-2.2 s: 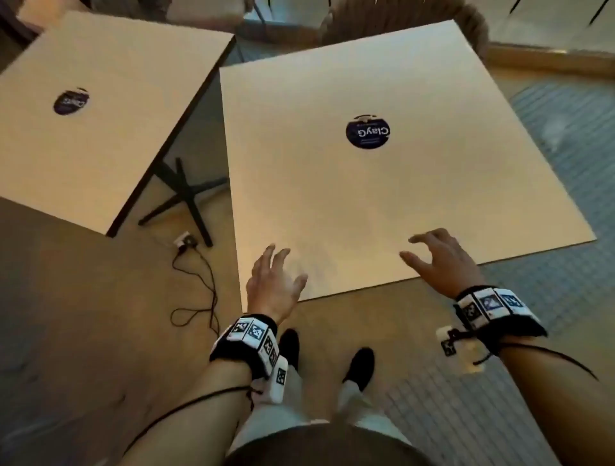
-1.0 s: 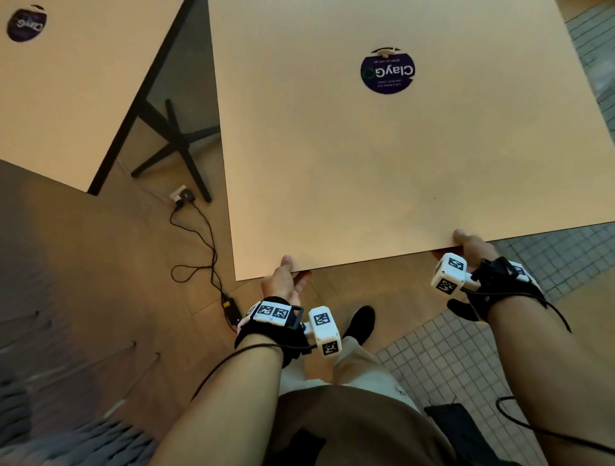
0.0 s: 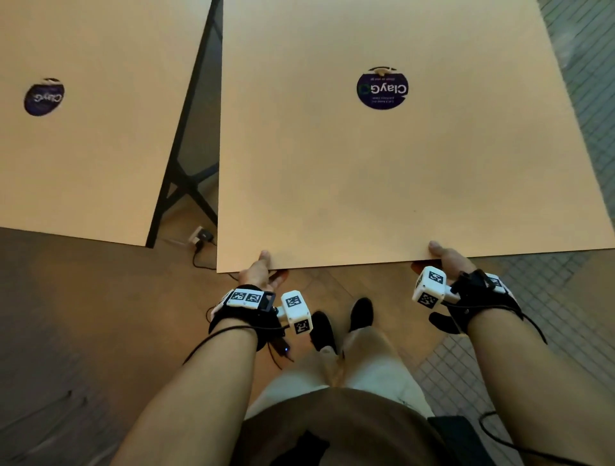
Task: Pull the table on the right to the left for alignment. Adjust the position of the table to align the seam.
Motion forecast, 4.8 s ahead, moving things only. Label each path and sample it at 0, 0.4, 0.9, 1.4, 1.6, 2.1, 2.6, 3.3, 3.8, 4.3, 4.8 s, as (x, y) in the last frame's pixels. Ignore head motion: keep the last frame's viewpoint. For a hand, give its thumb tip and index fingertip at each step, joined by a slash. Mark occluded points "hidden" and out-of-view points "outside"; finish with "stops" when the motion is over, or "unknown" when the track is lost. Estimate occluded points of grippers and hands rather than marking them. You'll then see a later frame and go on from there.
square beige table with round purple sticker: (383, 93) (382, 90) (360, 79) (337, 94) (336, 93) (329, 95) (324, 99) (298, 101) (283, 103) (284, 100) (256, 100)
left hand: (270, 251)/(270, 259) (253, 245)/(256, 259) (227, 220)/(234, 235) (210, 232)/(213, 247) (207, 231)/(209, 245) (199, 224)/(203, 238) (189, 222)/(199, 243) (166, 229)/(172, 241) (159, 237)/(165, 245) (114, 226)/(128, 237) (120, 224)/(130, 235)
right hand: (425, 242)/(422, 258) (429, 236)/(425, 252) (395, 223)/(392, 245) (374, 239)/(379, 259) (372, 238)/(374, 260) (365, 242)/(371, 255) (363, 238)/(370, 258) (309, 240)/(308, 260) (293, 243)/(299, 263) (224, 243)/(233, 254) (199, 241)/(206, 247)

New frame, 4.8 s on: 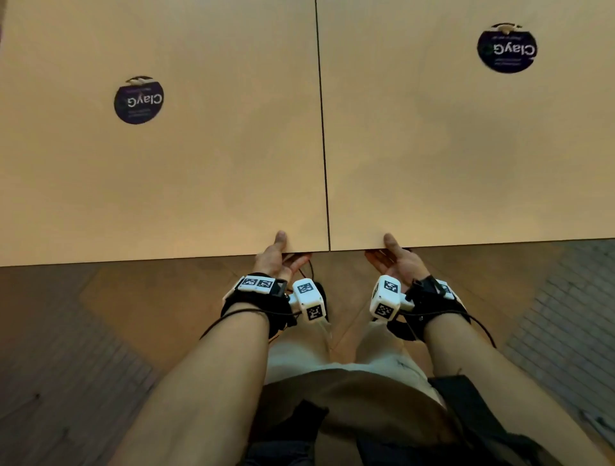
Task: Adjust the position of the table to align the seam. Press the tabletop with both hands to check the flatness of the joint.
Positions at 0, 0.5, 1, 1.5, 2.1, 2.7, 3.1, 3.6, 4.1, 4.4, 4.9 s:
square beige table with round purple sticker: (507, 54) (506, 56) (503, 75) (478, 103) (483, 102) (462, 127) (461, 131) (480, 114) (506, 63) stops
left hand: (287, 233)/(292, 243) (286, 232)/(288, 243) (305, 236)/(305, 244) (307, 237)/(310, 247) (328, 247)/(327, 260) (329, 255)/(319, 213) (332, 254)/(321, 214) (332, 255)/(321, 212) (330, 252)/(322, 208) (328, 170)/(317, 134) (319, 22)/outside
right hand: (386, 236)/(378, 242) (385, 235)/(382, 245) (351, 243)/(350, 249) (341, 245)/(336, 250) (339, 247)/(339, 256) (347, 244)/(341, 248) (346, 245)/(342, 249) (344, 242)/(341, 251) (339, 237)/(339, 260) (363, 146)/(368, 160) (350, 12)/(361, 2)

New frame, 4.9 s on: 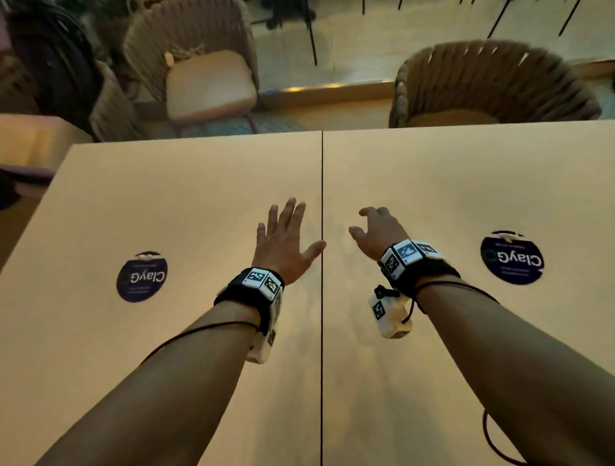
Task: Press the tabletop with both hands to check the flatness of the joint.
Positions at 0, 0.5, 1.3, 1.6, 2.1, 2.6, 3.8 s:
left hand: (321, 241)/(300, 203) (319, 160)/(307, 131) (332, 143)/(319, 134) (329, 141)/(322, 135) (332, 142)/(324, 134) (320, 149)/(312, 133) (317, 189)/(316, 174)
right hand: (352, 227)/(363, 212) (341, 160)/(354, 146) (334, 142)/(339, 132) (336, 140)/(337, 133) (332, 141)/(334, 134) (332, 155)/(338, 134) (332, 189)/(331, 173)

